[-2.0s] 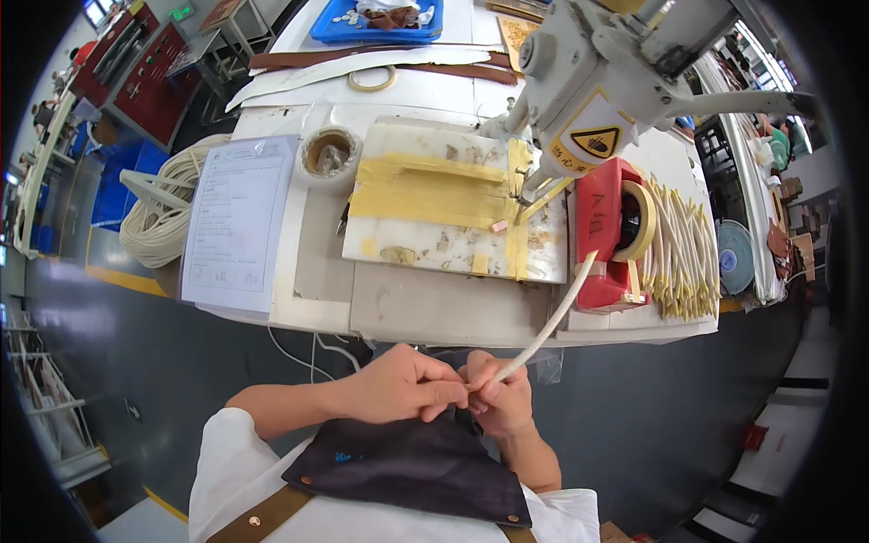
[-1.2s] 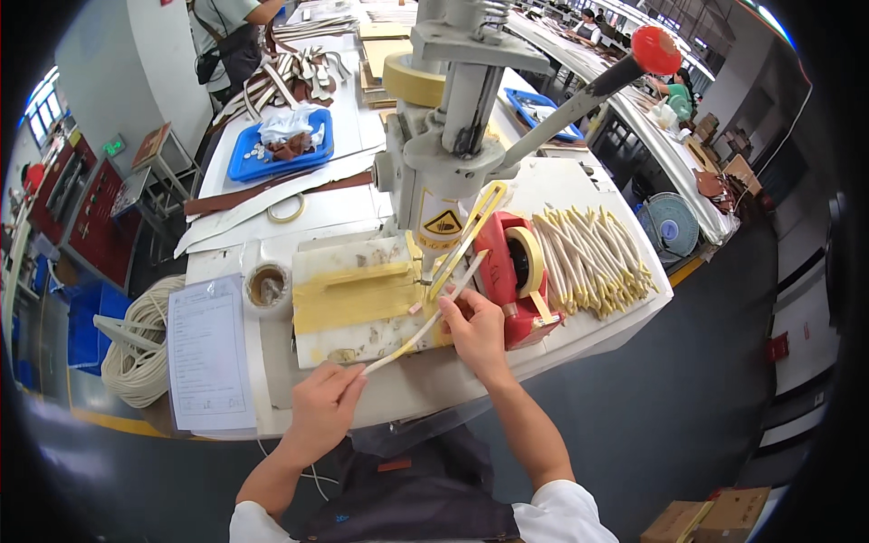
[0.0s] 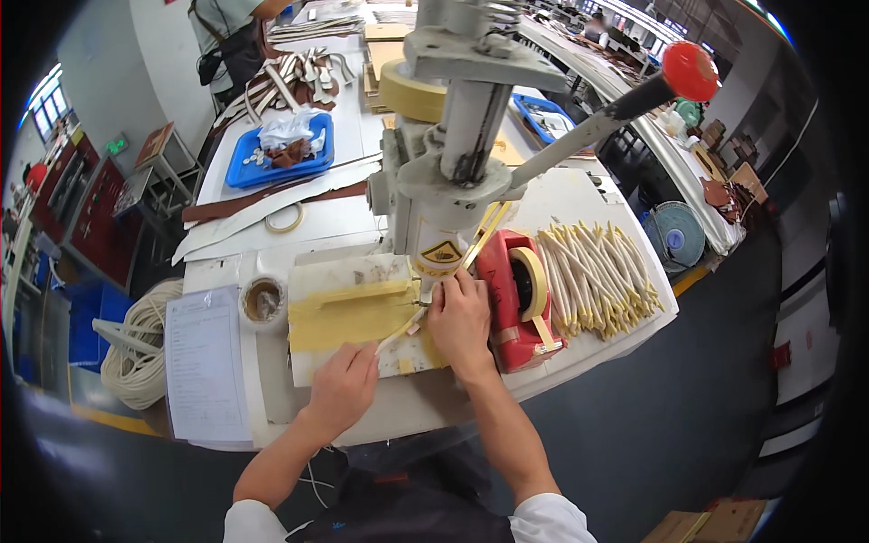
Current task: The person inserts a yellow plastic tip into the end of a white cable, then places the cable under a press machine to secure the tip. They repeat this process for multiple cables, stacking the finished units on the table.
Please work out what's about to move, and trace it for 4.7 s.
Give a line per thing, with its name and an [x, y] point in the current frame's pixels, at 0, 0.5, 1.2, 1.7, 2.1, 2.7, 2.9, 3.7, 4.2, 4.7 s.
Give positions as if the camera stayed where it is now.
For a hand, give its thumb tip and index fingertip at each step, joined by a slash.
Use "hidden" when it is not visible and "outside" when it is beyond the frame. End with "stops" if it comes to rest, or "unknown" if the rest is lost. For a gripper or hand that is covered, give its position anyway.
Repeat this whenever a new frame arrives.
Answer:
long white cord: [394, 335] [404, 330] [409, 333] [409, 327] [412, 328] [411, 323] [413, 324] stops
left hand: [376, 365]/[375, 349] [385, 356]/[389, 337] [396, 356]/[395, 338] [395, 345]/[394, 335] [402, 350]/[402, 336] stops
right hand: [439, 291]/[445, 272] [443, 293]/[446, 285] [446, 295]/[448, 290] [445, 294]/[448, 290] [445, 296]/[449, 290] [441, 296]/[445, 286] stops

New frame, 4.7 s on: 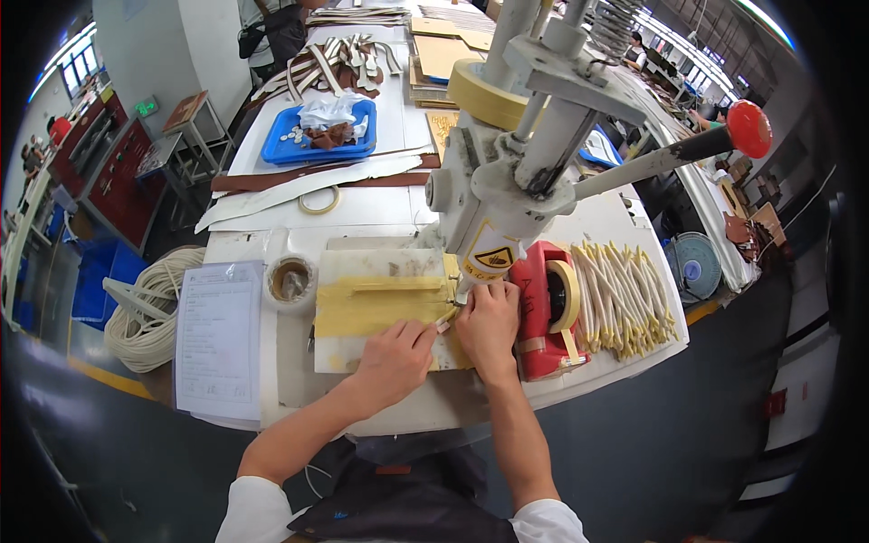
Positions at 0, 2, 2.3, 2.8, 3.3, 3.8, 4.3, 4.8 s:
long white cord: [444, 319] [406, 313] [411, 308] [404, 312] [384, 362] [395, 400] [402, 400] [425, 411]
short white cord with yellow tips: hidden hidden hidden hidden [462, 314] [407, 416] [413, 398] [435, 415]
press lever with red knob: [668, 156] [650, 160] stops
left hand: [427, 352]/[432, 328] [408, 330]/[407, 308] [406, 329]/[400, 319] [401, 331]/[396, 319] [385, 372]/[385, 356] [383, 418]/[387, 402] [392, 419]/[397, 400] [403, 433]/[411, 423]
right hand: [469, 299]/[475, 283] [731, 109]/[699, 95] [480, 332]/[475, 303] [464, 310]/[463, 294] [464, 358]/[461, 355] [413, 414]/[410, 385] [410, 405]/[399, 395] [473, 362]/[451, 356]

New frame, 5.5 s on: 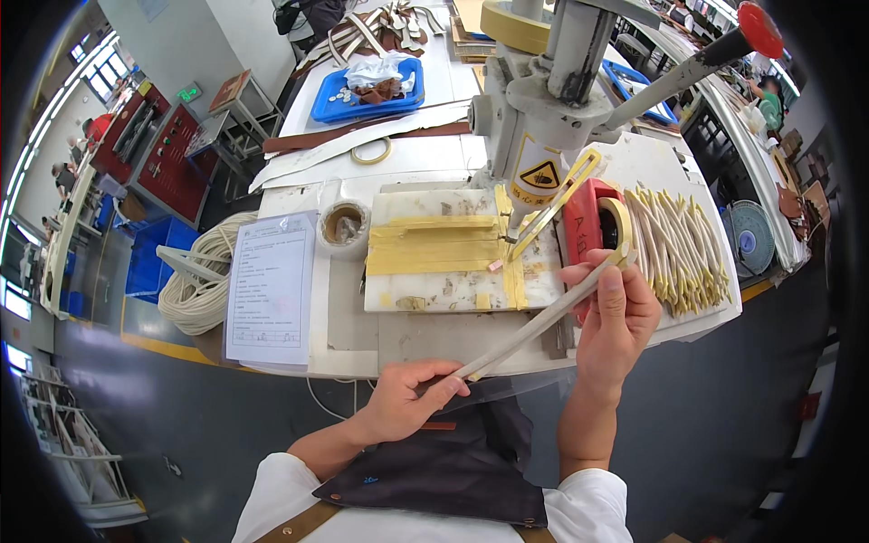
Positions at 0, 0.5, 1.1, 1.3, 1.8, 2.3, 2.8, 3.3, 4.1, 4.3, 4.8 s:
long white cord: [530, 326] [532, 328] [528, 321] [511, 314] [516, 313] [516, 319] [531, 325] [554, 340] [563, 351] [564, 350] [568, 375]
short white cord with yellow tips: [543, 324] [545, 323] [701, 206] [695, 235] hidden hidden hidden hidden hidden hidden hidden
strip of yellow masking tape: hidden hidden hidden hidden [615, 286] [637, 302] [617, 317] [641, 324] [500, 397] [498, 391] [499, 414]
left hand: [453, 380]/[467, 374] [455, 377]/[468, 377] [443, 387]/[449, 381] [433, 380]/[443, 376] [439, 375]/[448, 371] [442, 381]/[449, 377] [456, 379]/[464, 374] [474, 392]/[483, 381] [485, 400]/[497, 382] [485, 400]/[495, 382] [493, 414]/[491, 410]
right hand: [614, 266]/[586, 255] [614, 269]/[590, 261] [713, 250]/[715, 242] [690, 249]/[691, 241] [622, 280]/[618, 289] [641, 301]/[637, 317] [619, 330]/[615, 341] [646, 332]/[644, 345] [495, 404]/[517, 407] [496, 398]/[517, 403] [503, 415]/[520, 403]

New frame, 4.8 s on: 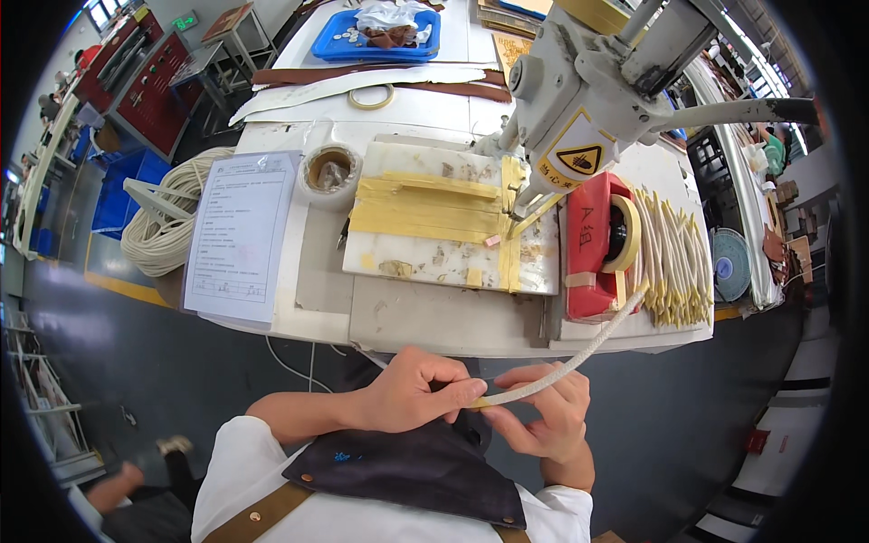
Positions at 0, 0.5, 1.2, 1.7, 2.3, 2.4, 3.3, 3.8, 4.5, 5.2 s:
long white cord: [559, 372] [563, 368] [564, 374] [546, 377] [553, 383] [554, 384] [541, 376] [477, 301] [480, 241] [480, 240]
strip of yellow masking tape: [482, 403] [499, 406] [509, 389] [487, 387] [482, 393] [485, 393] [465, 395] [451, 313] [498, 234] [498, 232]
left hand: [476, 402]/[473, 397] [492, 422]/[486, 411] [496, 405]/[495, 381] [463, 387]/[474, 370] [472, 397]/[471, 401] [473, 389]/[464, 416] [455, 396]/[457, 417] [401, 341]/[406, 320] [443, 265]/[447, 251] [448, 266]/[457, 249]
right hand: [486, 404]/[506, 395] [503, 384]/[507, 382] [512, 382]/[537, 326] [491, 404]/[489, 381] [486, 398]/[487, 385] [486, 398]/[489, 386] [489, 393]/[470, 388] [526, 266]/[518, 248] [529, 208]/[549, 198] [535, 211]/[540, 198]

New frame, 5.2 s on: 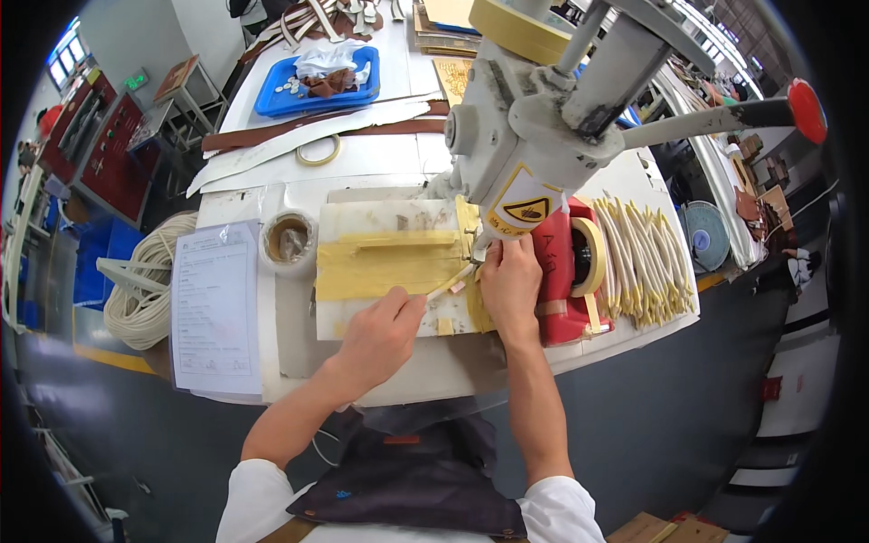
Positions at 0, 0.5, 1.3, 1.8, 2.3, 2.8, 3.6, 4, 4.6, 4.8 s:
long white cord: [445, 285] [459, 279] [461, 276] [463, 277] [462, 277] [460, 276] [464, 276] [462, 275] [458, 280] [444, 282]
press lever with red knob: [720, 121] [720, 121] [720, 121] [720, 121] [720, 121] [720, 121] [720, 121] [734, 115] [644, 263] [738, 216]
left hand: [418, 317]/[424, 300] [436, 305]/[435, 301] [442, 297]/[447, 290] [441, 302]/[447, 293] [441, 299]/[448, 289] [438, 297]/[445, 289] [443, 299]/[449, 288] [441, 297]/[443, 290] [441, 301]/[446, 288] [435, 296]/[438, 281]
right hand: [497, 244]/[500, 230] [500, 241]/[502, 241] [497, 240]/[501, 244] [497, 242]/[498, 241] [496, 241]/[497, 240] [494, 247]/[497, 227] [511, 271]/[513, 246] unknown

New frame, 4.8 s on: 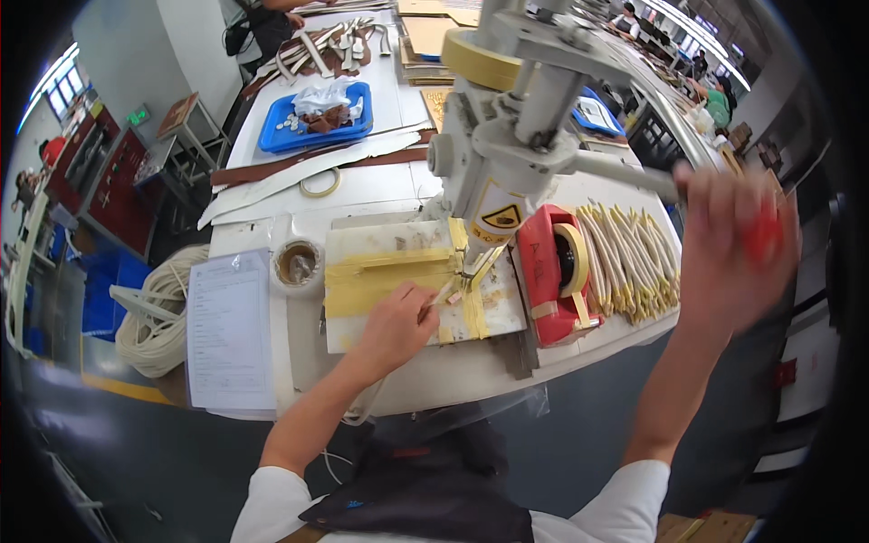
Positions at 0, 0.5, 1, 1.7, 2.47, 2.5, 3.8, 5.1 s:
long white cord: [440, 296] [408, 326] [393, 347] [377, 361] [408, 414] [404, 413] [381, 315] [506, 344]
short white cord with yellow tips: hidden hidden [499, 237] [652, 325] hidden hidden hidden hidden
press lever with red knob: [665, 183] [656, 115] stops
left hand: [433, 309]/[434, 295] [398, 333]/[407, 319] [386, 353]/[400, 343] [371, 367]/[381, 350] [372, 435]/[368, 419] [349, 443]/[343, 427] [313, 329]/[313, 325] [431, 393]/[438, 394]
right hand: [788, 197]/[752, 223] [520, 293]/[518, 262] [475, 282]/[474, 265] [637, 346]/[648, 356] [469, 395]/[466, 385] [471, 389]/[470, 379] [451, 317]/[454, 311] [576, 351]/[572, 361]

